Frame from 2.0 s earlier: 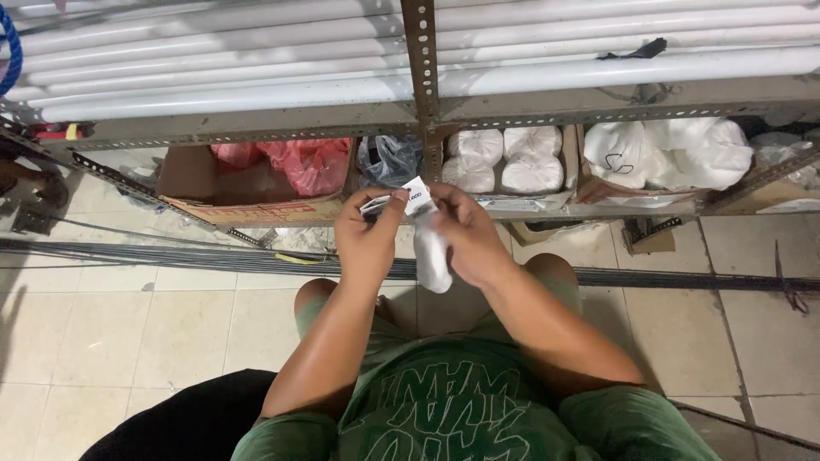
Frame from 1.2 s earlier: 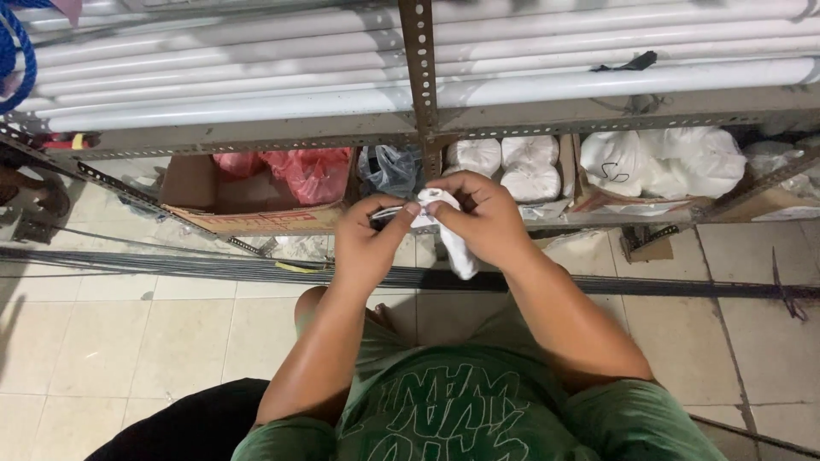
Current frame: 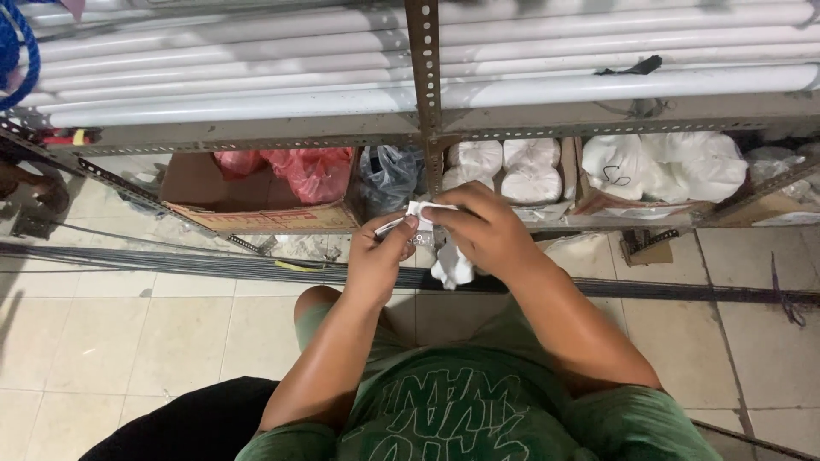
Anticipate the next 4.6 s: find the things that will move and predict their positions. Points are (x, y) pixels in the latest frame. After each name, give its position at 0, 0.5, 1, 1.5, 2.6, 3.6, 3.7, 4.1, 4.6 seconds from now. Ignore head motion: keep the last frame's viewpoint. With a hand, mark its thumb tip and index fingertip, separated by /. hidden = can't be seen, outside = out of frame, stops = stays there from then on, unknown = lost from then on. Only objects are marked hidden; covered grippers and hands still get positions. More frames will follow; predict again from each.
white cloth: (451, 260) (456, 242) (446, 258) (451, 219) (119, 142) (167, 94) (194, 83) (283, 136) (292, 150)
small clear packet with white label: (420, 219) (421, 220) (430, 215) (425, 207) outside outside outside outside outside
left hand: (412, 218)/(413, 214) (413, 220)/(415, 217) (427, 212)/(431, 220) (418, 200)/(421, 216) outside outside outside outside outside
right hand: (446, 210)/(426, 213) (457, 200)/(436, 206) (437, 210)/(433, 198) (439, 205)/(442, 179) outside outside outside (205, 2)/(221, 27) (213, 30)/(227, 51)

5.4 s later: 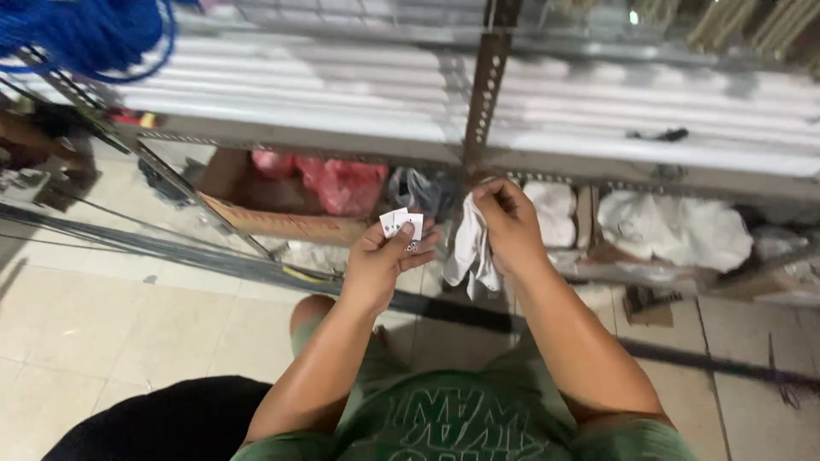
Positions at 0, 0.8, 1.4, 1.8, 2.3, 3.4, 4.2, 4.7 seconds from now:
white cloth: (471, 250) (457, 282) (446, 285) (457, 271) (450, 286) (459, 283) (463, 271) (459, 288)
small clear packet with white label: (411, 229) (437, 248) (443, 245) (438, 256) (442, 246) (456, 250) (444, 237) (452, 242)
small clear packet with white label: (393, 224) (418, 244) (418, 250) (407, 257) (413, 255) (423, 257) (418, 250) (425, 255)
left hand: (410, 225)/(417, 222) (425, 250)/(434, 250) (436, 247)/(438, 258) (433, 254)/(427, 247) (436, 247)/(433, 247) (446, 249)/(443, 247) stops
right hand: (477, 189)/(476, 194) (458, 243)/(451, 240) (445, 244)/(445, 237) (456, 239)/(457, 227) (447, 244)/(444, 231) (454, 251)/(464, 259) (475, 237)/(459, 242) (454, 256)/(461, 261)

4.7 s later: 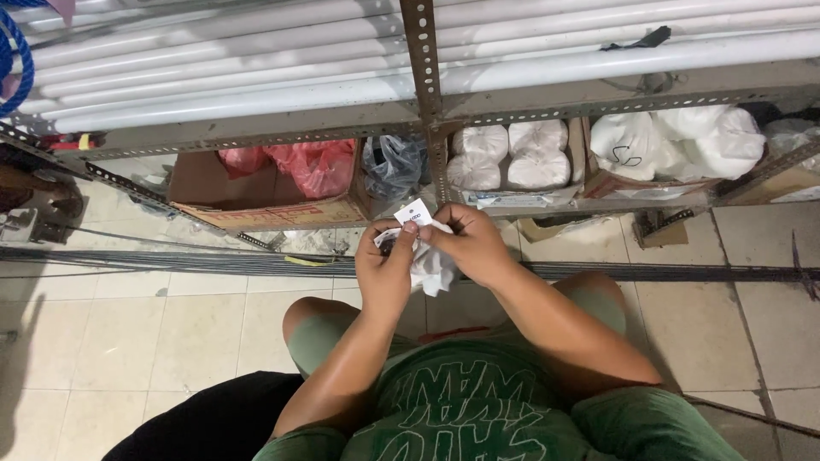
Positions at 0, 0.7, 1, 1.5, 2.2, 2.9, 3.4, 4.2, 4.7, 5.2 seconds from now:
white cloth: (430, 266) (440, 257) (440, 252) (443, 256) (447, 262) (437, 267) (435, 238) (431, 245) (434, 272) (446, 252)
small clear packet with white label: (387, 238) (393, 240) (402, 251) (396, 233) (414, 250) (386, 235) (379, 237) (381, 234) (384, 231) (388, 227)
left hand: (407, 221)/(402, 227) (415, 224)/(408, 223) (408, 225)/(407, 231) (422, 220)/(416, 213) (430, 239)/(421, 227) (400, 216)/(409, 219) (395, 216)/(405, 218) (404, 212)/(406, 233) (409, 212)/(410, 228) (410, 209)/(407, 223)
right hand: (418, 233)/(429, 236) (429, 221)/(444, 223) (436, 205)/(433, 218) (430, 221)/(442, 223) (441, 220)/(432, 220) (430, 220)/(413, 214) (443, 202)/(433, 195) (430, 224)/(425, 203) (427, 231)/(440, 228) (431, 217)/(430, 213)

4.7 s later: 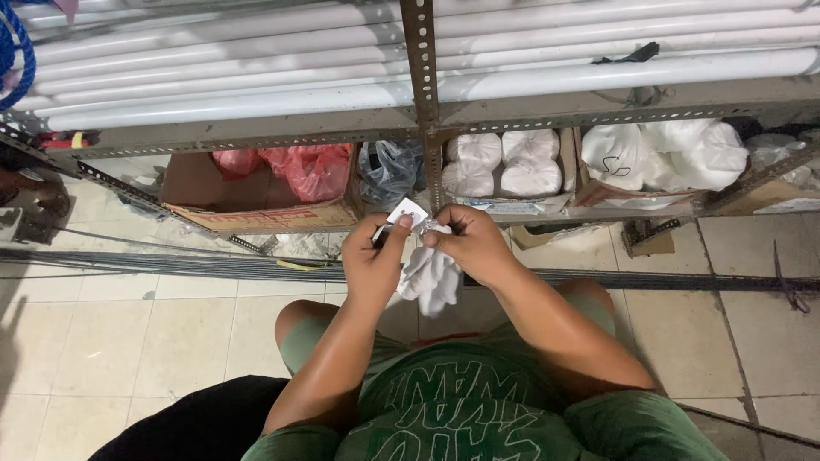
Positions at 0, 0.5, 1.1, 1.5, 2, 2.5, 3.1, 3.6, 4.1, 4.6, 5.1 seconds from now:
white cloth: (429, 275) (441, 256) (446, 245) (447, 259) (434, 242) (468, 233) (453, 242) (443, 262) (449, 228) (453, 247) (431, 270)
small clear packet with white label: (409, 218) (413, 217) (408, 215) (382, 208) (417, 218) (411, 212) (416, 224) (424, 226) (420, 212) stops
small clear packet with white label: (381, 234) (385, 230) (379, 229) (358, 225) (391, 231) (382, 225) (384, 234) (395, 237) (387, 231) stops
left hand: (406, 215)/(407, 231) (407, 212)/(404, 226) (402, 211)/(399, 224) (381, 210)/(379, 219) (417, 213)/(408, 228) (405, 220)/(401, 220) (404, 224)/(407, 222) (424, 222)/(420, 226) (407, 217)/(405, 212) (404, 220)/(405, 216) (400, 212)/(403, 214)
right hand: (423, 235)/(436, 233) (427, 221)/(426, 217) (434, 203)/(431, 197) (449, 209)/(444, 196) (428, 216)/(425, 196) (452, 206)/(460, 173) (460, 189)/(453, 188) (438, 217)/(430, 206) (440, 217)/(442, 200) (458, 198)/(454, 191) (428, 229)/(434, 222)

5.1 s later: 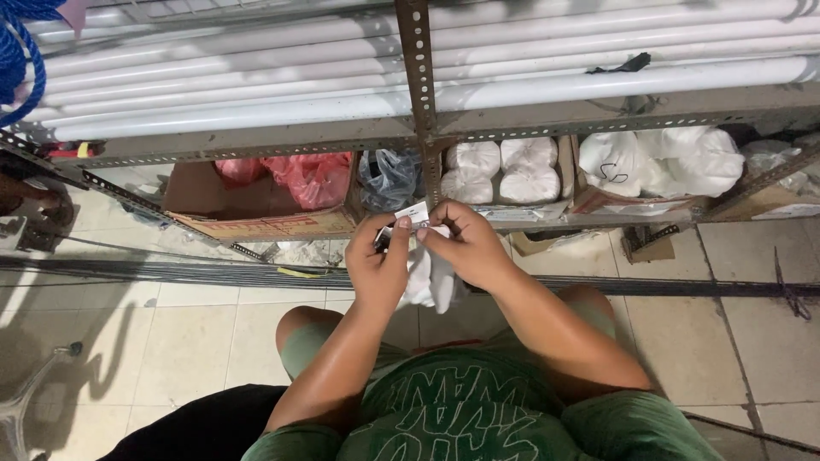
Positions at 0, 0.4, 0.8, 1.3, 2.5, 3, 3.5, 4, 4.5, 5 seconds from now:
white cloth: (429, 275) (428, 257) (266, 209) (153, 114) (143, 132) (152, 137) (222, 123) (331, 189) (436, 237) (420, 244)
small clear packet with white label: (413, 219) (389, 198) (180, 91) outside outside outside outside outside hidden hidden
small clear packet with white label: (383, 236) (367, 225) (157, 148) hidden hidden hidden hidden hidden (368, 212) (407, 221)
left hand: (398, 218)/(401, 220) (384, 204)/(387, 217) (171, 110)/(177, 119) outside outside outside outside (75, 12)/(106, 8) (370, 208)/(379, 204) (410, 223)/(428, 211)
right hand: (426, 235)/(431, 228) (406, 204)/(411, 210) (204, 92)/(219, 104) outside outside outside outside (276, 78)/(283, 87) (433, 181)/(439, 158) (422, 217)/(402, 209)

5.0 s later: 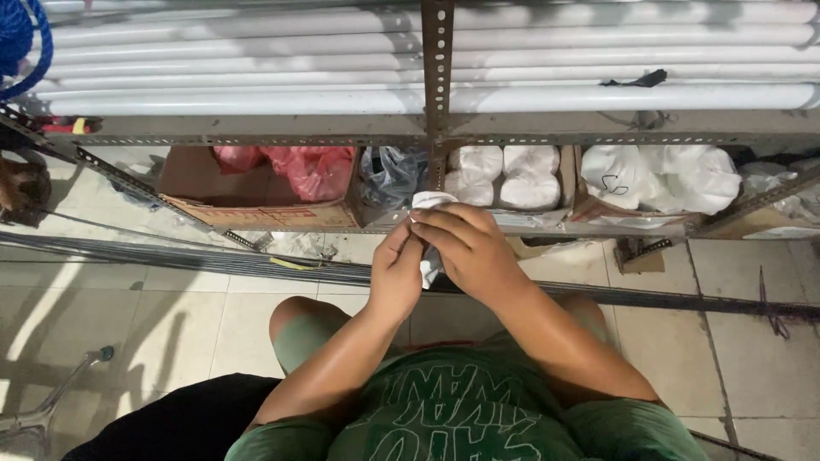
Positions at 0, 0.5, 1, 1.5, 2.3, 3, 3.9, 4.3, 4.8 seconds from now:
white cloth: (430, 250) (465, 246) (440, 267) (455, 240) (453, 263) (439, 270) (441, 270) (445, 262) (440, 267)
small clear packet with white label: (414, 223) (425, 231) (426, 234) (432, 241) (432, 242) (419, 228) (424, 228) (416, 225) (430, 232)
left hand: (417, 226)/(436, 214) (422, 231)/(433, 218) (421, 241)/(425, 246) (423, 242)/(427, 239) (425, 239)/(419, 240) (412, 227)/(407, 233) (421, 231)/(413, 236) (413, 228)/(408, 234) (425, 231)/(421, 235)
right hand: (434, 222)/(414, 213) (480, 217)/(470, 209) (447, 227)/(434, 227) (462, 221)/(459, 206) (461, 218)/(454, 212) (437, 230)/(432, 218) (435, 238)/(441, 217) (446, 220)/(451, 212) (435, 235)/(449, 222)

